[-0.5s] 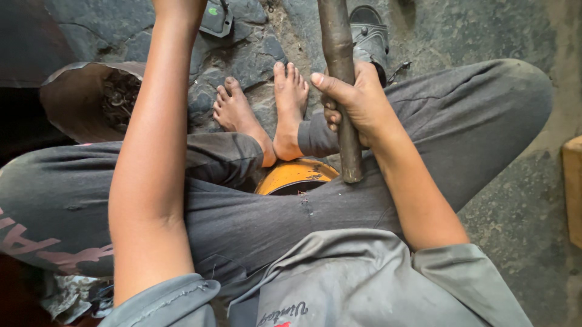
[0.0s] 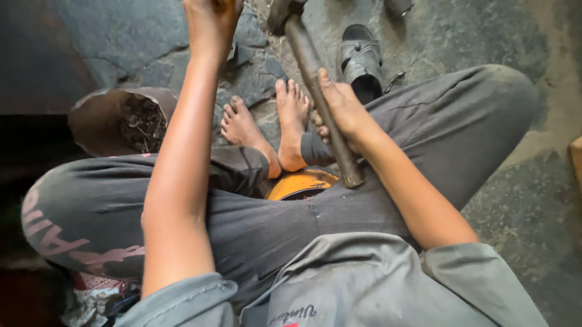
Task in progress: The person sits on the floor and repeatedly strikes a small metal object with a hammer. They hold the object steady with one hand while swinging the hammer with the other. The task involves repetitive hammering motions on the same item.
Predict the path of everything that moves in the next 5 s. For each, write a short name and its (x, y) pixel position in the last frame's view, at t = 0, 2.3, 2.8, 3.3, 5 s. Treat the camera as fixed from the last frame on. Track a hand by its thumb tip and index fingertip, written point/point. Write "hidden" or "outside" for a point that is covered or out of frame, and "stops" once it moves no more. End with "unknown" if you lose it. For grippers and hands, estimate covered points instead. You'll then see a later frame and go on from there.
hammer with wooden handle: (314, 82) (278, 42) (312, 74) (311, 80) (317, 63)
orange-handled screwdriver: (221, 5) hidden outside outside outside
right hand: (322, 74)/(316, 106) (278, 36)/(286, 75) (303, 84)/(305, 100) (289, 106)/(301, 102) (297, 76)/(307, 85)

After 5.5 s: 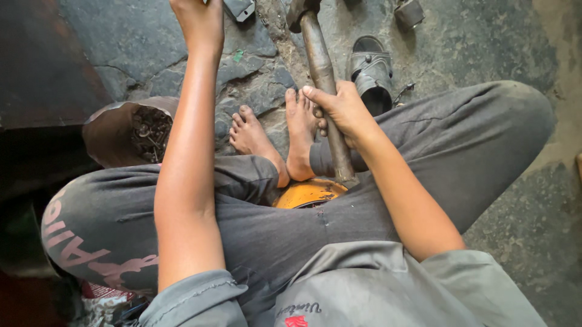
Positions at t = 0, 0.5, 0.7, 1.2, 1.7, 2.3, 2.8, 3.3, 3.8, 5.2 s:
hammer with wooden handle: (323, 77) (312, 108) (309, 120) (295, 120) (322, 85) (311, 84) (299, 84) (302, 92) (302, 58) (337, 44)
orange-handled screwdriver: outside outside (243, 5) (246, 42) outside (232, 20) (238, 32) (240, 18) (234, 19) outside
small metal motor part with wires: (239, 7) (240, 1) outside (244, 27) (252, 65) (252, 65) (252, 65) (252, 65) (252, 65) hidden
right hand: (306, 90)/(313, 100) (299, 116)/(309, 127) (299, 133)/(311, 139) (287, 133)/(294, 123) (302, 81)/(306, 92) (293, 84)/(304, 97) (284, 90)/(294, 100) (283, 92)/(291, 101) (289, 97)/(300, 90) (321, 136)/(315, 87)

